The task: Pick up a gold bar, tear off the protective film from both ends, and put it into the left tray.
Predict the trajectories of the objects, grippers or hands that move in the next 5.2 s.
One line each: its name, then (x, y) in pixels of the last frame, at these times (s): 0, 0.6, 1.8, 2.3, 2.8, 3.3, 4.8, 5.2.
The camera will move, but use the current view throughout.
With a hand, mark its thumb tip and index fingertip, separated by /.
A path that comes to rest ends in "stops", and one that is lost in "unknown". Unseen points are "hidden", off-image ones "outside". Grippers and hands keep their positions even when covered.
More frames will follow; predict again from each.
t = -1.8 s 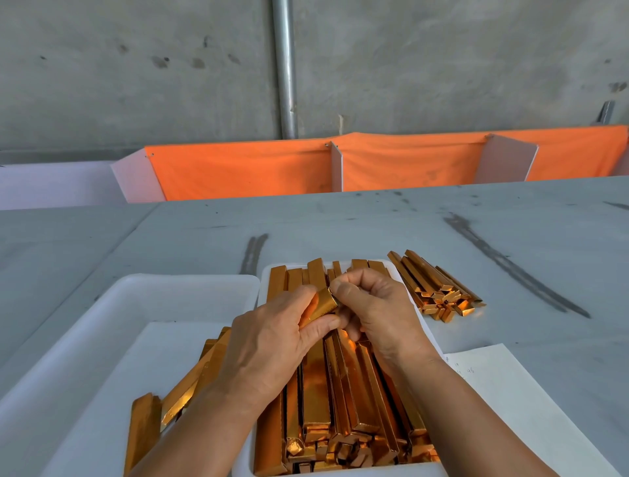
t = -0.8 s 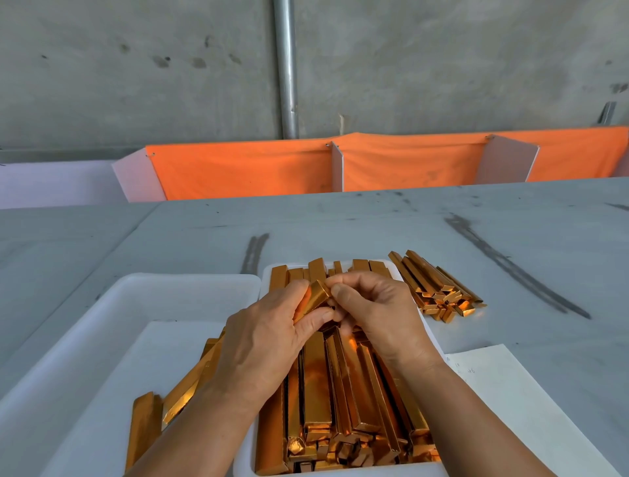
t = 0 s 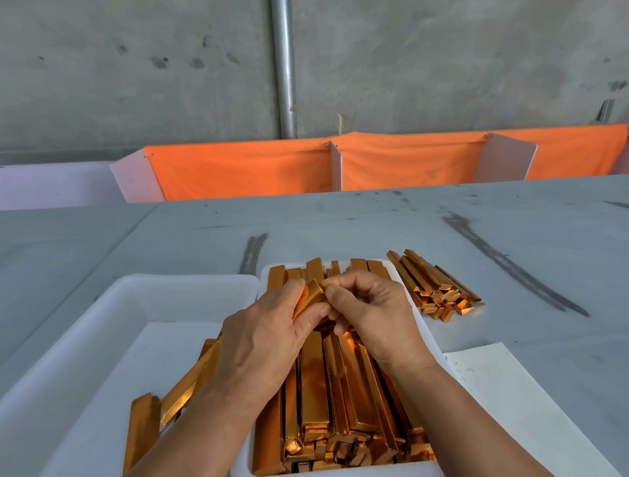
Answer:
gold bar-shaped foil box: (306, 300) (299, 297) (310, 294) (307, 293) (297, 307) (330, 294) (385, 372) (384, 371)
gold bar-shaped foil box: hidden hidden hidden hidden hidden hidden (203, 389) (196, 375)
left hand: (328, 304)/(306, 295) (322, 300)/(300, 283) (324, 302)/(313, 252) (320, 297)/(318, 251) (288, 275)/(284, 258) (277, 268)/(262, 253) (214, 390)/(196, 370) (204, 368)/(203, 370)
right hand: (327, 289)/(321, 287) (322, 293)/(312, 283) (321, 286)/(321, 282) (325, 284)/(315, 271) (312, 289)/(312, 272) (338, 284)/(334, 272) (395, 352)/(374, 347) (383, 339)/(375, 349)

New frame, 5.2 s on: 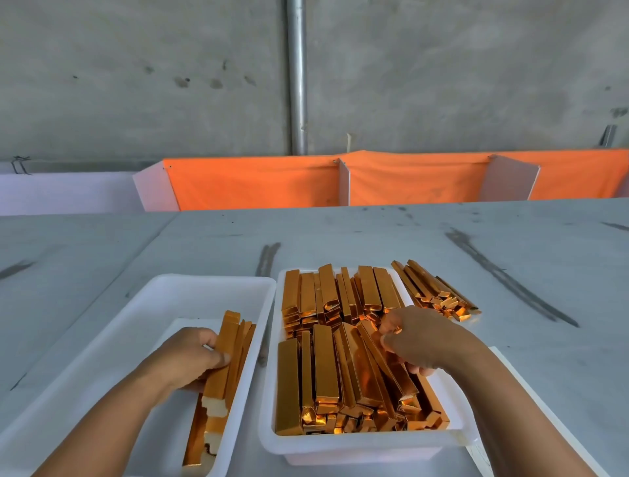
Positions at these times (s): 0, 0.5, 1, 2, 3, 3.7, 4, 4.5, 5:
gold bar-shaped foil box: (222, 360) (208, 325) (232, 315) (321, 287) (318, 284) (310, 280) (306, 279) (312, 285) (312, 284)
left hand: (230, 355)/(228, 357) (205, 309)/(212, 320) (228, 301)/(239, 307) (339, 300)/(333, 275) (336, 307)/(318, 267) (327, 295)/(309, 286) (319, 289)/(303, 281) (323, 294)/(312, 284) (326, 296)/(314, 284)
right hand: (387, 333)/(379, 343) (376, 314)/(378, 321) (384, 306)/(383, 305) (345, 255)/(331, 260) (346, 260)/(352, 272) (339, 258)/(338, 265) (325, 272)/(321, 270) (327, 283)/(323, 280) (328, 274)/(322, 257)

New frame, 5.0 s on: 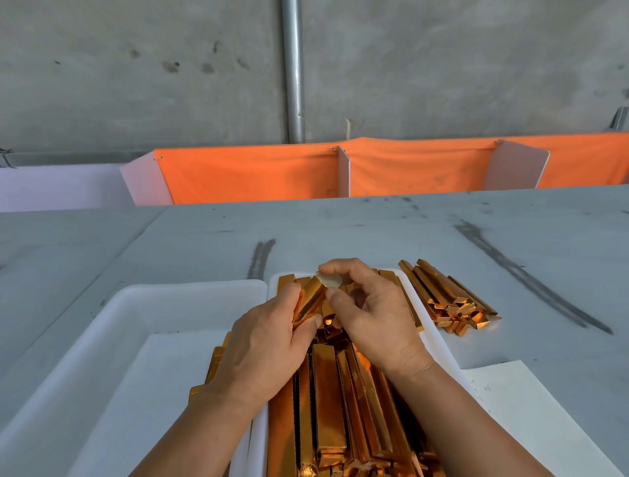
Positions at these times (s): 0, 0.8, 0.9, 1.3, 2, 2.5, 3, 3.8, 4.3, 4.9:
gold bar-shaped foil box: (308, 299) (307, 299) (307, 298) (309, 296) (316, 303) (319, 308) (319, 308) (319, 306) (317, 306) (315, 303)
left hand: (324, 312)/(310, 297) (325, 312)/(310, 298) (326, 309)/(311, 286) (325, 309)/(317, 271) (336, 316)/(322, 278) (343, 326)/(333, 276) (343, 324)/(334, 279) (342, 323)/(333, 279) (336, 321)/(327, 277) (337, 317)/(322, 272)
right hand: (327, 286)/(319, 268) (326, 284)/(314, 271) (321, 285)/(309, 270) (331, 277)/(317, 270) (338, 270)/(323, 277) (329, 282)/(331, 289) (334, 276)/(331, 286) (337, 276)/(328, 287) (335, 282)/(324, 281) (330, 281)/(329, 289)

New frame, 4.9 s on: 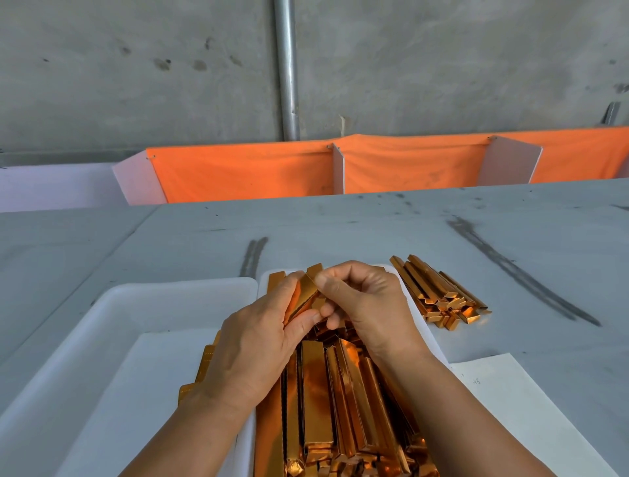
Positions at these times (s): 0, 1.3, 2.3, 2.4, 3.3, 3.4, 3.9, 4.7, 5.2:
gold bar-shaped foil box: (302, 299) (275, 275) (289, 289) (291, 291) (301, 302) (303, 302) (296, 295) (305, 296) (306, 302)
left hand: (323, 313)/(309, 268) (302, 292)/(295, 265) (307, 302)/(279, 296) (311, 306)/(285, 296) (323, 320)/(295, 311) (324, 320)/(297, 310) (317, 306)/(303, 280) (322, 309)/(304, 290) (330, 316)/(315, 287)
right hand: (317, 277)/(316, 285) (316, 287)/(310, 292) (315, 285)/(306, 273) (315, 294)/(304, 284) (319, 280)/(313, 283) (320, 278)/(312, 283) (310, 282)/(301, 262) (330, 266)/(314, 277) (315, 278)/(316, 283)

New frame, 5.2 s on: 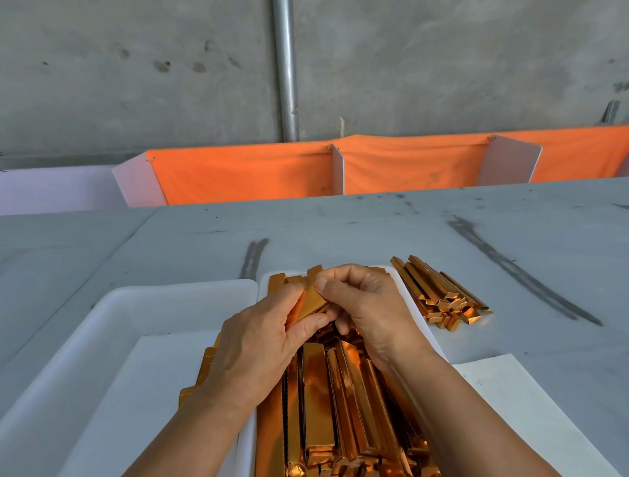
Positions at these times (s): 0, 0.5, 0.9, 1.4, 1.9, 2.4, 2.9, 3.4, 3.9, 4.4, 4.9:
gold bar-shaped foil box: (307, 304) (311, 305) (307, 305) (304, 301) (294, 298) (301, 300) (318, 335) (325, 401) stops
gold bar-shaped foil box: hidden hidden hidden hidden hidden hidden hidden (204, 414) (204, 413) (185, 335) (278, 325)
left hand: (331, 318)/(315, 289) (329, 321)/(319, 292) (328, 320)/(317, 291) (329, 314)/(315, 285) (314, 307)/(301, 274) (319, 309)/(308, 270) (271, 259)/(262, 248) (214, 273)/(208, 268) (219, 387)/(200, 381) (184, 297)/(197, 298) (291, 292)/(303, 294)
right hand: (316, 280)/(317, 285) (322, 278)/(323, 287) (320, 280)/(319, 287) (317, 280)/(318, 284) (303, 289)/(301, 285) (315, 283)/(313, 284) (341, 285)/(331, 289) (303, 332)/(320, 348) (324, 301)/(323, 317) (323, 302)/(323, 316) (325, 293)/(314, 275)

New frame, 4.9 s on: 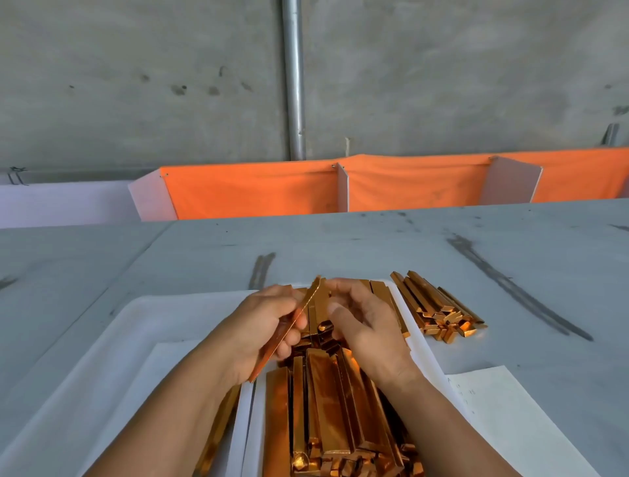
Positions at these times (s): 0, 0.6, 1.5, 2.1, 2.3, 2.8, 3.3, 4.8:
gold bar-shaped foil box: (287, 328) (308, 309) (313, 306) (316, 313) (318, 314) stops
left hand: (298, 300)/(309, 302) (338, 337)/(318, 289) (326, 317)/(314, 297) (333, 327)/(321, 311) (333, 328)/(322, 307) (333, 328)/(327, 284) (335, 325)/(325, 286) (340, 327)/(326, 295)
right hand: (328, 302)/(319, 285) (335, 297)/(331, 300) (329, 305)/(322, 295) (341, 291)/(334, 287) (343, 294)/(337, 286) (347, 296)/(330, 296) (335, 292)/(327, 299) (334, 296)/(328, 291)

